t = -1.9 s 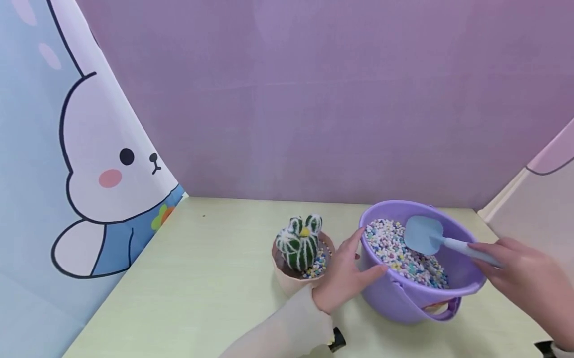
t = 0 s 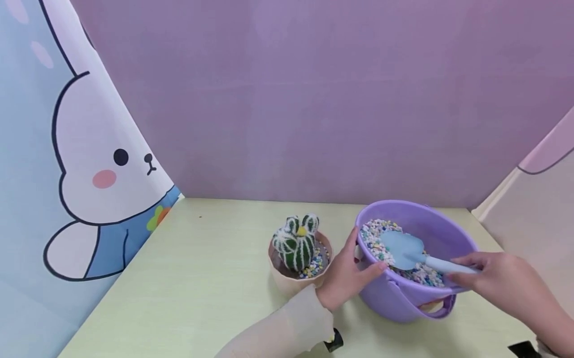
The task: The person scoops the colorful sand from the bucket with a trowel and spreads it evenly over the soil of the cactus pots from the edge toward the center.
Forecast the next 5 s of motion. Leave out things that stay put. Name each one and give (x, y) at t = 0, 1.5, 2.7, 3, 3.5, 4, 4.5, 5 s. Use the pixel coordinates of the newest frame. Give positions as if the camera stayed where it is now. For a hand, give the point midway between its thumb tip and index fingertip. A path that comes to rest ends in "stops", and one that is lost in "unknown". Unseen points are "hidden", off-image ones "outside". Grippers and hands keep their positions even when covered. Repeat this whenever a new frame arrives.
light blue plastic trowel: (427, 261) (439, 247) (412, 261) (399, 265) (380, 277) (366, 280) (355, 277) (353, 274)
left hand: (370, 241) (370, 245) (286, 304) (261, 289) (252, 254) (271, 248) (279, 244) (280, 249)
right hand: (449, 272) (466, 262) (437, 275) (427, 281) (405, 289) (389, 291) (374, 285) (371, 274)

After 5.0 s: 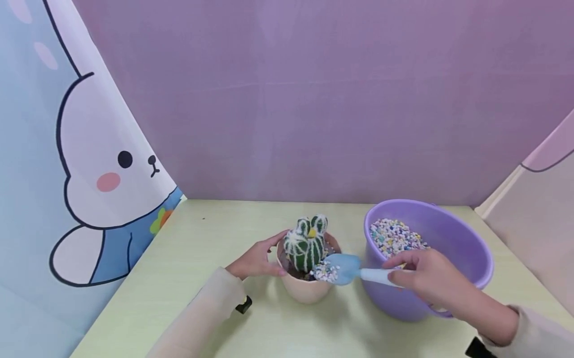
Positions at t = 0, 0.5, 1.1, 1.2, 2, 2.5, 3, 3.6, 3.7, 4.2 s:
light blue plastic trowel: (365, 274) (367, 272) (367, 271) (366, 271) (363, 267) (358, 270) (362, 262) (395, 245) (398, 245) (456, 241)
left hand: (288, 251) (286, 260) (284, 261) (284, 258) (285, 263) (283, 263) (281, 263) (298, 286) (315, 301) (375, 263)
right hand: (384, 274) (386, 277) (388, 276) (388, 276) (380, 273) (362, 280) (375, 275) (425, 260) (429, 259) (485, 254)

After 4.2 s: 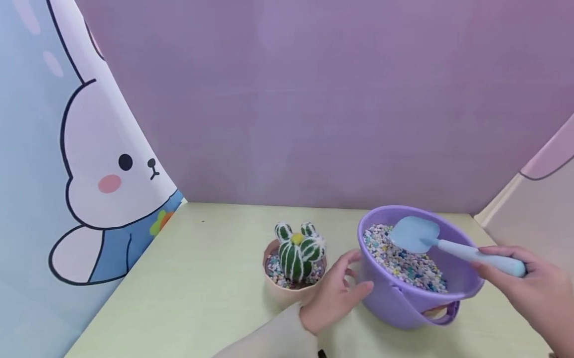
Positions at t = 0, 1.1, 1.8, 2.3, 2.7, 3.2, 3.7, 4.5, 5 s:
light blue plastic trowel: (448, 247) (427, 252) (442, 261) (447, 263) (449, 261) (454, 257) (450, 259) (438, 264) (416, 270)
left hand: (366, 267) (374, 249) (373, 248) (373, 248) (373, 248) (373, 249) (367, 273) (287, 305) (250, 277)
right hand: (476, 260) (444, 264) (471, 274) (482, 271) (487, 272) (498, 268) (496, 270) (484, 277) (464, 282)

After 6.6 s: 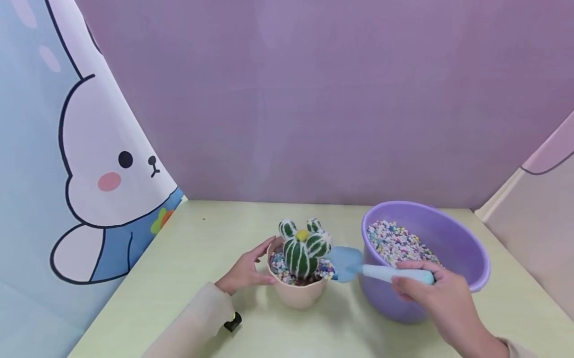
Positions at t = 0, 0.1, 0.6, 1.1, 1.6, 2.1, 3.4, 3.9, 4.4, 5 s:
light blue plastic trowel: (370, 271) (370, 268) (369, 263) (364, 261) (358, 261) (360, 268) (357, 261) (386, 251) (456, 240) (470, 242)
peach pot with cactus: (300, 266) (301, 266) (303, 268) (302, 267) (303, 267) (306, 269) (307, 262) (309, 262) (313, 256) (313, 256)
left hand: (275, 259) (276, 260) (278, 267) (280, 260) (281, 266) (280, 265) (284, 259) (287, 258) (287, 255) (330, 256)
right hand: (391, 273) (391, 270) (390, 263) (380, 262) (370, 265) (369, 275) (364, 274) (412, 270) (494, 255) (498, 253)

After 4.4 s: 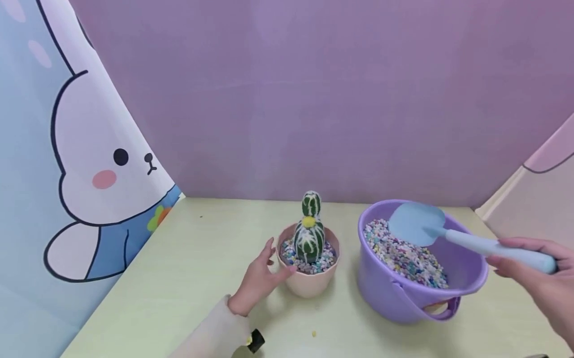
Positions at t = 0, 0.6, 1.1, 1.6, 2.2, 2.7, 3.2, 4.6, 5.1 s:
light blue plastic trowel: (454, 237) (468, 240) (463, 244) (443, 242) (426, 251) (438, 264) (445, 266) (455, 251) (446, 253)
left hand: (283, 253) (324, 253) (364, 249) (373, 243) (373, 244) (374, 245) (374, 245) (361, 263) (316, 294)
right hand: (492, 252) (497, 250) (487, 255) (463, 251) (455, 273) (470, 284) (481, 279) (503, 264) (495, 267)

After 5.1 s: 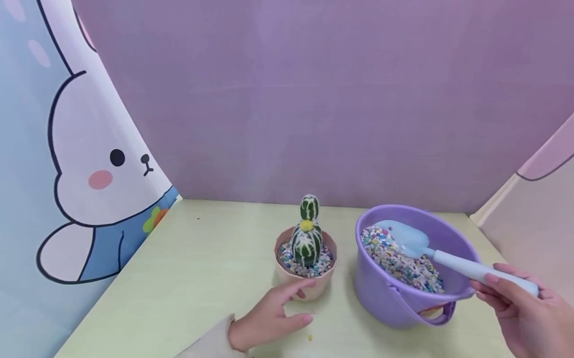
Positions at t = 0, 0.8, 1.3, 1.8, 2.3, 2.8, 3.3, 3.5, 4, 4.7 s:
light blue plastic trowel: (442, 258) (403, 274) (374, 279) (364, 277) (356, 271) (353, 266) (355, 264) (353, 264) (349, 266) (361, 263)
left hand: (313, 297) (271, 247) (287, 238) (287, 244) (274, 258) (276, 250) (282, 259) (281, 259) (281, 254) (285, 263)
right hand: (491, 271) (451, 285) (413, 286) (391, 279) (378, 268) (373, 265) (369, 256) (366, 255) (361, 255) (377, 257)

